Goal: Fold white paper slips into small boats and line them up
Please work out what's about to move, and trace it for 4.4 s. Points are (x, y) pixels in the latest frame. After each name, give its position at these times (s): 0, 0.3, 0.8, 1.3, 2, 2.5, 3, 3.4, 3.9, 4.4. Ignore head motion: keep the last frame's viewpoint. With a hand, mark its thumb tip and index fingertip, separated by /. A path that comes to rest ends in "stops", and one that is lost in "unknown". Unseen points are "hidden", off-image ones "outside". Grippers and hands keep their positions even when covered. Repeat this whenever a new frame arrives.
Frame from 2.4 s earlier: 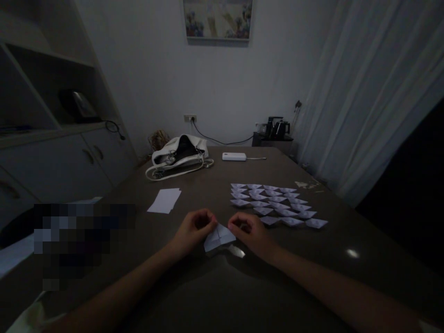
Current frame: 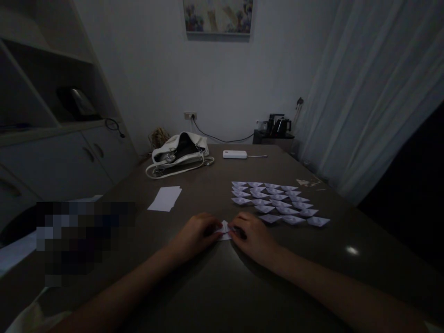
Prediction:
left hand: (220, 233)/(222, 230) (221, 232)/(222, 233) (220, 234)/(218, 237) (220, 234)/(218, 238) (219, 234)/(218, 239) (220, 234)/(220, 241) (222, 235)/(221, 242) (221, 235)/(221, 241) (221, 235)/(230, 234) (223, 235)/(227, 238)
right hand: (232, 232)/(227, 230) (231, 231)/(226, 233) (230, 232)/(230, 235) (231, 232)/(231, 236) (230, 231)/(230, 235) (230, 230)/(230, 234) (230, 237)/(229, 239) (237, 237)/(227, 239) (239, 236)/(228, 237) (242, 231)/(232, 229)

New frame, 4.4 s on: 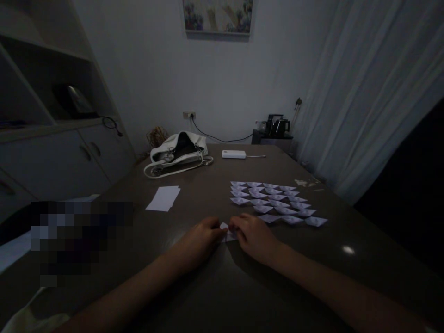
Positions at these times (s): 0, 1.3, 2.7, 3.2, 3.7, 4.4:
left hand: (222, 235)/(226, 238) (221, 234)/(221, 238) (216, 232)/(222, 237) (212, 235)/(212, 244) (207, 234)/(210, 242) (206, 233)/(209, 241)
right hand: (241, 230)/(231, 229) (230, 234)/(226, 234) (235, 233)/(223, 238) (243, 229)/(237, 239) (248, 230)/(240, 236) (230, 240)/(218, 239)

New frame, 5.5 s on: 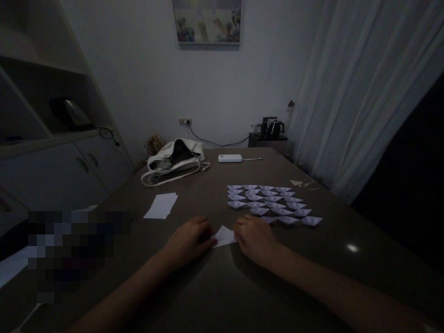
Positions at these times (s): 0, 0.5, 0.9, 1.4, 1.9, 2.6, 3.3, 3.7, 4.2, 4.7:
folded white paper slip: (224, 237) (222, 230) (222, 231) (219, 229) (219, 228) (220, 228) (222, 230) (223, 233) (222, 235) (221, 237)
left hand: (215, 239)/(212, 238) (215, 233)/(213, 232) (218, 233)/(217, 226) (221, 238)/(219, 229) (219, 236)/(220, 227) (217, 235)/(221, 226) (217, 229)/(221, 226) (218, 229)/(221, 234) (220, 229)/(219, 242) (221, 231)/(219, 239)
right hand: (239, 233)/(238, 238) (230, 230)/(224, 219) (229, 229)/(227, 221) (224, 234)/(220, 229) (223, 236)/(220, 228) (224, 232)/(221, 225) (226, 226)/(222, 223) (226, 225)/(224, 228) (226, 226)/(224, 230) (224, 228)/(222, 234)

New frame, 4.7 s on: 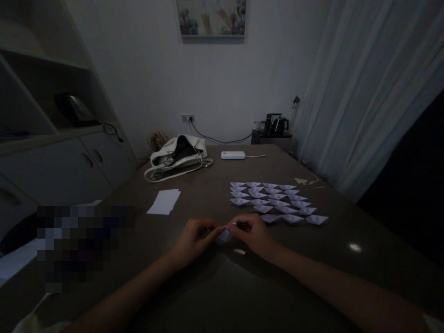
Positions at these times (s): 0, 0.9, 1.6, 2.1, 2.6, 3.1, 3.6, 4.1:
folded white paper slip: (224, 234) (225, 234) (224, 239) (226, 228) (226, 226) (227, 225) (225, 226) (225, 231)
left hand: (224, 228)/(222, 236) (222, 228)/(222, 236) (222, 233)/(222, 238) (214, 222)/(213, 229) (213, 218)/(211, 227) (215, 221)/(213, 226) (214, 218)/(210, 230) (218, 225)/(211, 236)
right hand: (227, 226)/(225, 231) (229, 224)/(230, 232) (228, 231)/(230, 237) (234, 219)/(236, 224) (235, 218)/(238, 223) (236, 217)/(238, 222) (234, 218)/(236, 224) (232, 222)/(233, 227)

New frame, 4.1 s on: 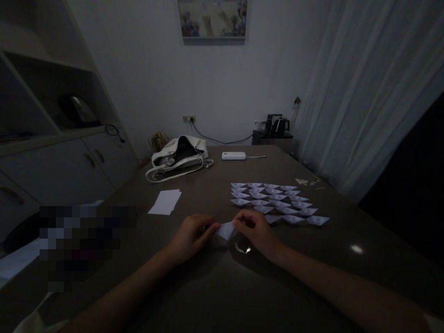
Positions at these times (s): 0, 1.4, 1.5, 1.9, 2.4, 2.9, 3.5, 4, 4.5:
folded white paper slip: (226, 231) (225, 240) (225, 240) (225, 236) (225, 233) (227, 228) (223, 240) stops
left hand: (219, 225)/(212, 236) (223, 238)/(214, 250) (223, 238)/(216, 249) (222, 233)/(216, 245) (216, 231)/(212, 242) (219, 231)/(214, 242) (224, 232)/(230, 227) (227, 240)/(233, 237) (227, 240)/(228, 237)
right hand: (233, 222)/(234, 227) (226, 233)/(226, 240) (226, 234)/(226, 241) (226, 227)/(223, 234) (228, 224)/(227, 230) (232, 217)/(229, 220) (228, 223)/(226, 229) (228, 226)/(227, 230) (225, 234)/(223, 227)

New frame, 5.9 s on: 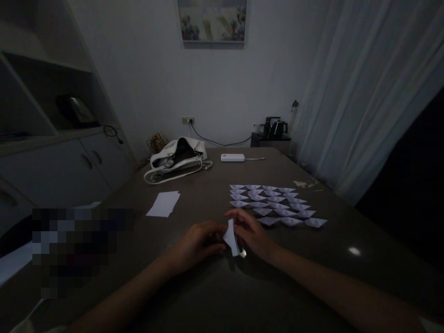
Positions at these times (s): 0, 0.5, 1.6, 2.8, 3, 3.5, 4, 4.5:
folded white paper slip: (230, 238) (229, 236) (229, 244) (228, 243) (226, 240) (225, 229) (228, 232) (225, 228)
left hand: (225, 248)/(229, 234) (221, 239)/(229, 231) (222, 242)/(227, 241) (221, 240)/(224, 242) (220, 237)/(223, 239) (220, 231)/(220, 235) (225, 236)/(225, 236) (223, 231)/(221, 237)
right hand: (232, 226)/(226, 217) (228, 233)/(225, 218) (225, 244)/(222, 226) (223, 242)/(220, 228) (222, 240)/(220, 227) (226, 227)/(223, 227) (226, 227)/(226, 223) (229, 224)/(227, 222)

